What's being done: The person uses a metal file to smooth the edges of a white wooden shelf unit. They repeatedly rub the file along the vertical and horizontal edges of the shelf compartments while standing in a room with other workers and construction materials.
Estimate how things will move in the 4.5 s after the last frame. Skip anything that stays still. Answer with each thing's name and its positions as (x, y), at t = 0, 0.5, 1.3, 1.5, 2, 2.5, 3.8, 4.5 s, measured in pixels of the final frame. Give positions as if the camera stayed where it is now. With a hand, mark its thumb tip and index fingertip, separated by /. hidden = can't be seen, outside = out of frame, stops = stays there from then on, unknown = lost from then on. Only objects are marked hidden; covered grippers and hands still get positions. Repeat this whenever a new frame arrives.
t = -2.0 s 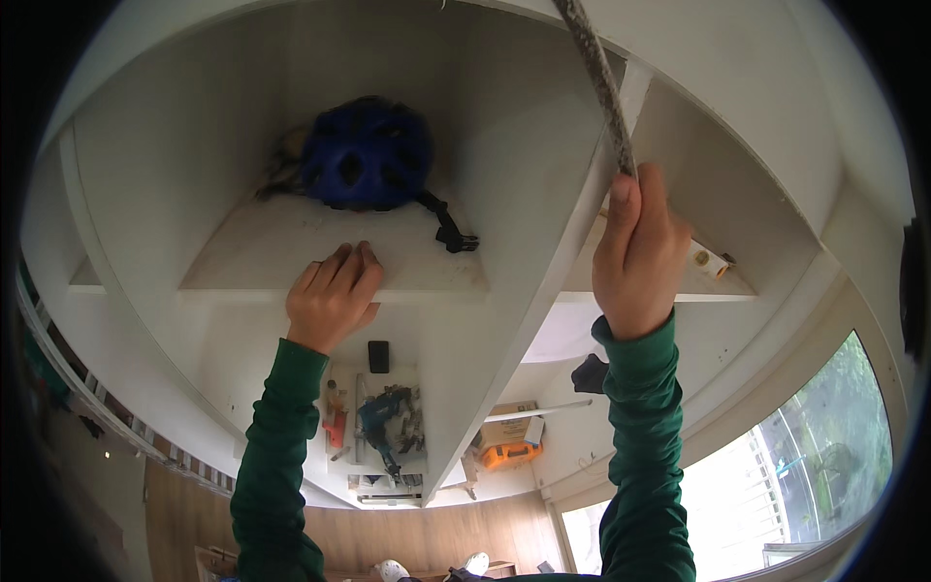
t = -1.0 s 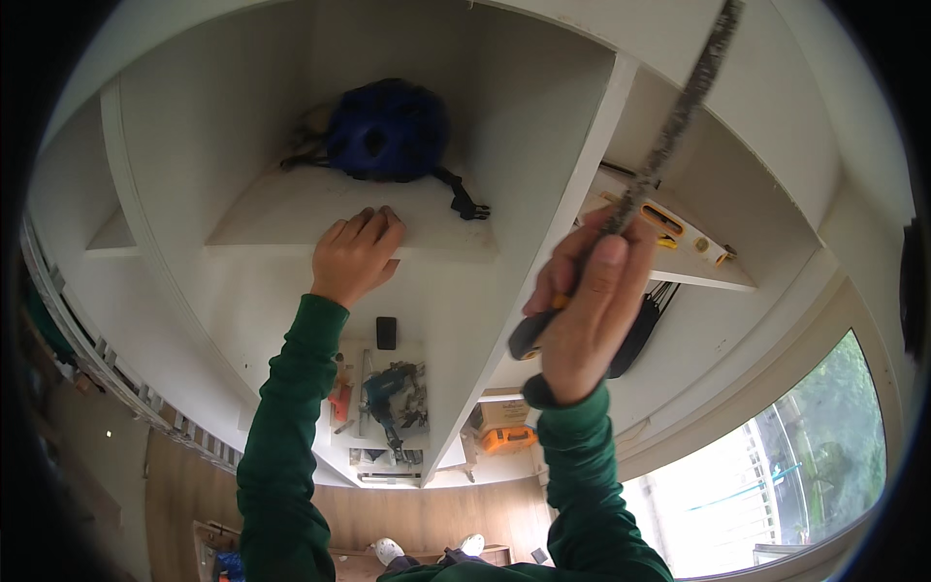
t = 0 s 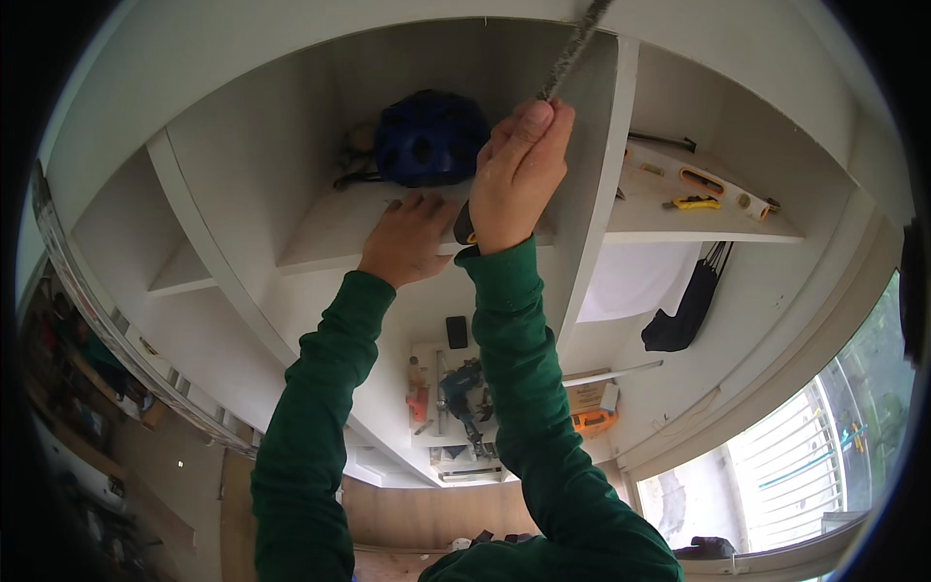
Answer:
metal file with black and yellow handle: (554, 81) (551, 98) (580, 70) (548, 108) (578, 73) (560, 106) (571, 88) (570, 86)
right hand: (545, 107)/(514, 123) (522, 119)/(524, 141) (550, 103)/(542, 129) (534, 118)/(527, 145) (553, 112)/(547, 137) (542, 121)/(547, 145) (538, 117)/(542, 141) (537, 126)/(550, 151)

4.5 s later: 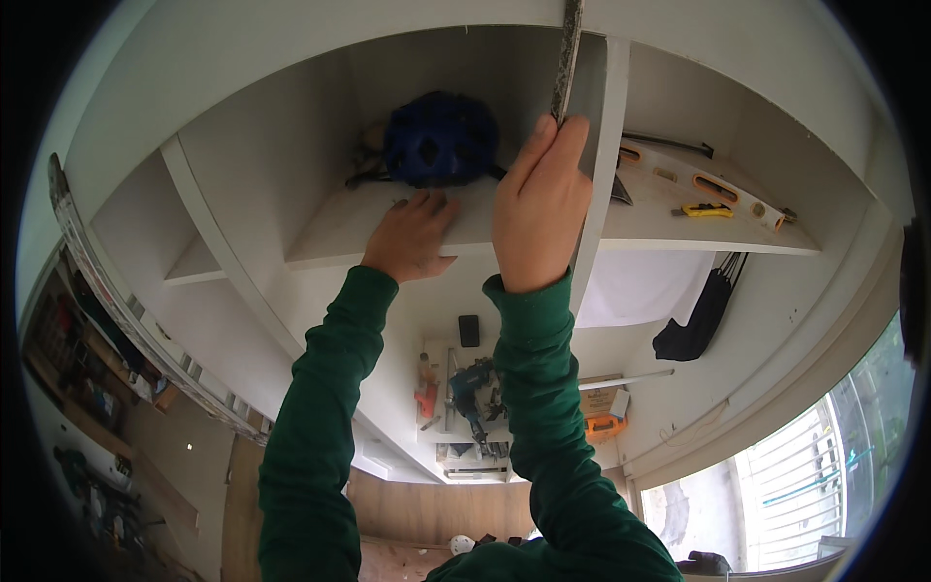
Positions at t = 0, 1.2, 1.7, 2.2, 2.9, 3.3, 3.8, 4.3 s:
metal file with black and yellow handle: (563, 90) (572, 95) (565, 105) (552, 114) (565, 102) (562, 108) (563, 111) (590, 74)
right hand: (529, 132)/(543, 156) (546, 124)/(542, 152) (541, 123)/(545, 146) (538, 127)/(540, 152) (544, 114)/(548, 140) (531, 137)/(536, 163) (537, 123)/(539, 151) (557, 107)/(549, 134)

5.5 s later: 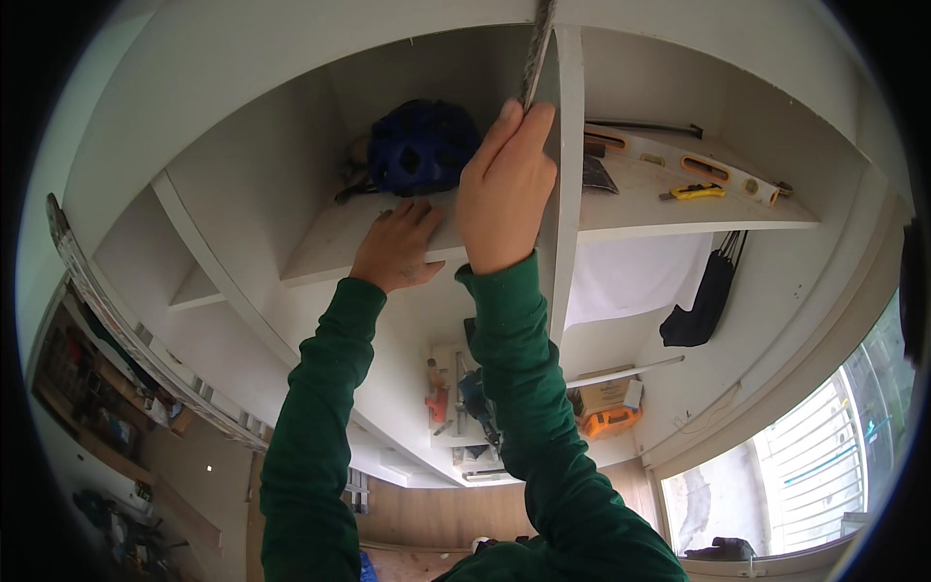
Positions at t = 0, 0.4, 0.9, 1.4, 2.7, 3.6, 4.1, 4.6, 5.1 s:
metal file with black and yellow handle: (531, 77) (496, 102) (507, 452) (547, 516) (449, 103) (377, 95) (389, 120) (398, 127) (392, 109)
left hand: (432, 260)/(435, 216) (433, 259)/(434, 214) (424, 261)/(423, 213) (421, 266)/(434, 212) (357, 263)/(346, 228) (358, 262)/(350, 236) (358, 265)/(349, 242) stops
right hand: (498, 119)/(503, 142) (479, 120)/(494, 141) (499, 476)/(503, 468) (555, 538)/(559, 525) (430, 142)/(430, 150) (367, 139)/(388, 161) (370, 134)/(395, 158) (384, 143)/(402, 164) (378, 142)/(393, 168)

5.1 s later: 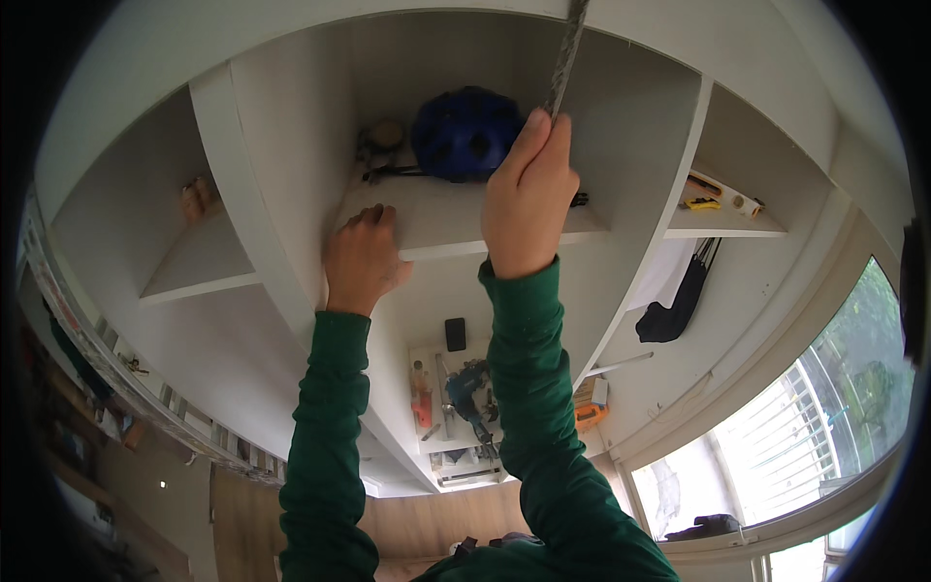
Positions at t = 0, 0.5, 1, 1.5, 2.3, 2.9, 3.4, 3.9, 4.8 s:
metal file with black and yellow handle: (559, 87) (570, 69) (541, 51) (534, 79) (536, 105) (557, 70) (545, 80) (560, 69) (555, 116)
right hand: (542, 113)/(532, 143) (538, 109)/(538, 136) (510, 96)/(505, 123) (529, 78)/(524, 110) (526, 131)/(533, 155) (532, 109)/(543, 132) (528, 116)/(533, 140) (530, 112)/(521, 140) (534, 132)/(537, 153)

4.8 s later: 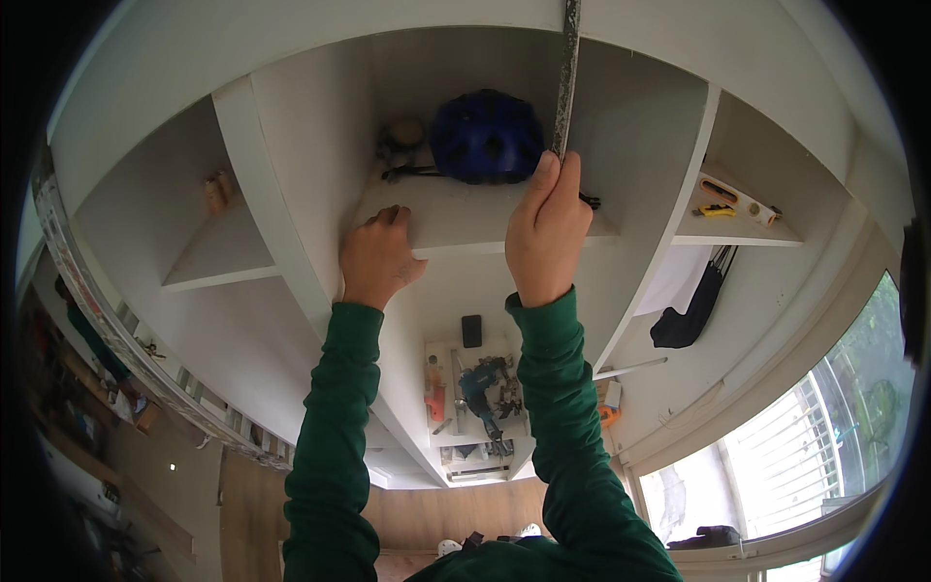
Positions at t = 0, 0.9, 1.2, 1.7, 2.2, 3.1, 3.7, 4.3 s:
metal file with black and yellow handle: (563, 124) (591, 61) (564, 91) (560, 110) (562, 106) (588, 101) (566, 108) (534, 101)
right hand: (542, 140)/(546, 160) (554, 103)/(553, 127) (547, 117)/(546, 142) (546, 118)/(552, 145) (552, 122)/(553, 148) (550, 134)/(551, 160) (553, 137)/(554, 162) (515, 132)/(526, 149)

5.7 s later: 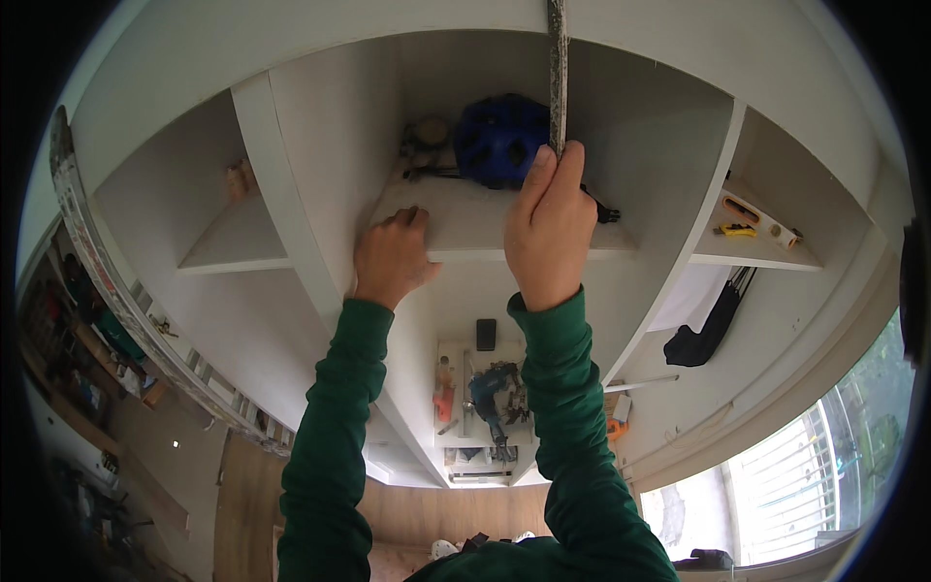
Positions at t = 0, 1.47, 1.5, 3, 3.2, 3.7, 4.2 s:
metal file with black and yellow handle: (559, 116) (585, 103) (572, 120) (584, 71) (554, 117) (620, 76) (523, 90)
right hand: (541, 135)/(549, 153) (553, 137)/(560, 157) (545, 146)/(553, 166) (550, 121)/(554, 141) (541, 137)/(549, 157) (591, 109)/(589, 132) (502, 129)/(518, 147)

